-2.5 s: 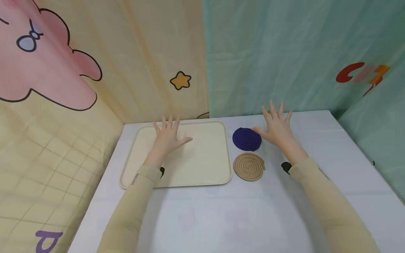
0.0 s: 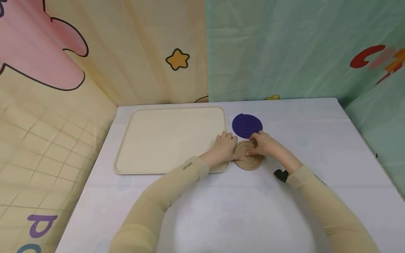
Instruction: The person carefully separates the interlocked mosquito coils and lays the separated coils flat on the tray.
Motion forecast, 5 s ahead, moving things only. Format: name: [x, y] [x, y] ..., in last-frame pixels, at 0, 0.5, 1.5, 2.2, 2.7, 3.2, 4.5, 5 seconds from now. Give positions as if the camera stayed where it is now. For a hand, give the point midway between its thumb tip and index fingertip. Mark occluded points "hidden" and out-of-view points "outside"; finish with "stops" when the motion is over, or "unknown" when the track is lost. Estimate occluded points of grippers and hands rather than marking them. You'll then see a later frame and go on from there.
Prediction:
tan mosquito coil: [248, 155] [248, 155] [236, 135] [216, 128] [208, 130] [212, 135] [209, 132] [215, 143]
tan mosquito coil: [249, 155] [248, 155] [237, 135] [217, 128] [209, 130] [213, 135] [211, 133] [216, 143]
left hand: [238, 150] [238, 151] [229, 129] [214, 128] [208, 128] [211, 132] [207, 129] [216, 140]
right hand: [248, 147] [248, 146] [239, 132] [219, 127] [219, 128] [225, 129] [223, 132] [221, 134]

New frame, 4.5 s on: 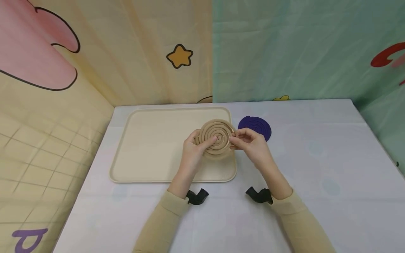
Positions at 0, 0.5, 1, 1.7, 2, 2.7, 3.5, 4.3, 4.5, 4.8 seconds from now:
tan mosquito coil: [215, 138] [221, 150] [220, 140] [226, 151] [223, 143] [222, 154] [218, 140] [220, 144] [218, 143] [215, 138]
tan mosquito coil: [217, 139] [223, 151] [223, 142] [228, 152] [226, 144] [224, 155] [223, 139] [225, 143] [224, 142] [223, 139]
left hand: [213, 134] [222, 146] [218, 137] [225, 147] [220, 141] [218, 138] [209, 127] [214, 131] [212, 132] [208, 129]
right hand: [230, 138] [228, 140] [233, 135] [228, 140] [228, 140] [226, 152] [223, 136] [220, 141] [221, 140] [235, 129]

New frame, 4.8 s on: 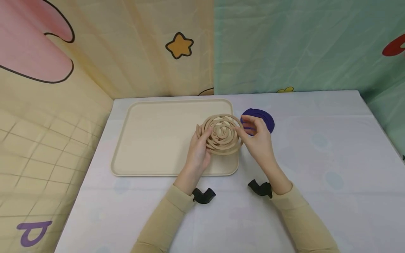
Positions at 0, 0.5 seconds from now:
tan mosquito coil: [216, 132] [204, 127]
left hand: [209, 123] [194, 117]

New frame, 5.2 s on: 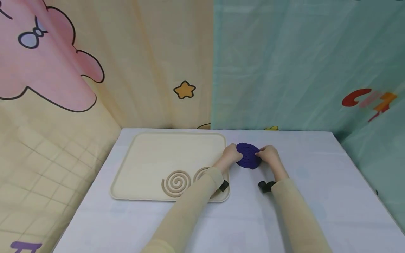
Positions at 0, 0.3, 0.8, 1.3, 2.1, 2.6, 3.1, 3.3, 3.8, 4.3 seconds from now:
purple mosquito coil: [248, 155] [244, 154] [231, 148] [216, 147] [213, 156] [212, 157] [216, 163] [216, 164] [212, 157] [217, 169]
purple mosquito coil: [249, 155] [245, 154] [232, 148] [217, 147] [214, 156] [213, 157] [219, 163] [219, 163] [215, 157] [220, 169]
left hand: [236, 152] [234, 147] [221, 139] [212, 143] [210, 152] [208, 152] [215, 158] [214, 158] [210, 153] [216, 162]
right hand: [259, 154] [258, 155] [244, 147] [231, 151] [230, 153] [228, 155] [228, 155] [227, 155] [225, 156] [224, 158]

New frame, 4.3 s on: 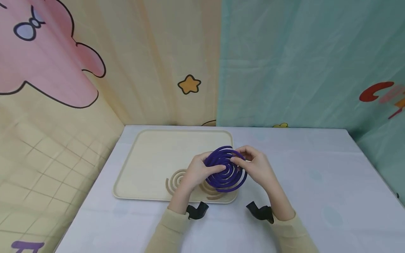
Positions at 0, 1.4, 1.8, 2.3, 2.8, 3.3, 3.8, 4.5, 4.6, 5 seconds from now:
purple mosquito coil: [225, 169] [227, 162] [226, 166] [224, 156] [222, 155] stops
purple mosquito coil: [228, 169] [230, 162] [229, 165] [227, 154] [226, 154] [232, 151] [236, 149] [236, 158] [237, 157] [226, 153]
left hand: [223, 162] [217, 152] [219, 154] [214, 144] [216, 145] [212, 145] [216, 149] stops
right hand: [232, 157] [234, 157] [231, 157] [230, 150] [222, 153] [233, 151] [240, 149] [239, 150] [240, 149] [226, 154]

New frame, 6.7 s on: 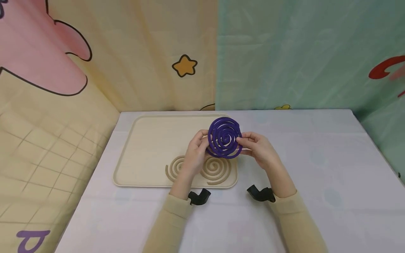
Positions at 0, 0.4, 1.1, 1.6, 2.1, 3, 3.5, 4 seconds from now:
purple mosquito coil: [223, 140] [222, 147] [226, 142] [222, 138] [213, 135] [211, 140] [216, 151] [221, 146]
purple mosquito coil: [225, 137] [227, 144] [232, 142] [229, 137] [216, 132] [231, 134] [240, 150] [251, 143]
right hand: [237, 139] [236, 139] [241, 133] [234, 133] [227, 136] [234, 134] [239, 133] [257, 125]

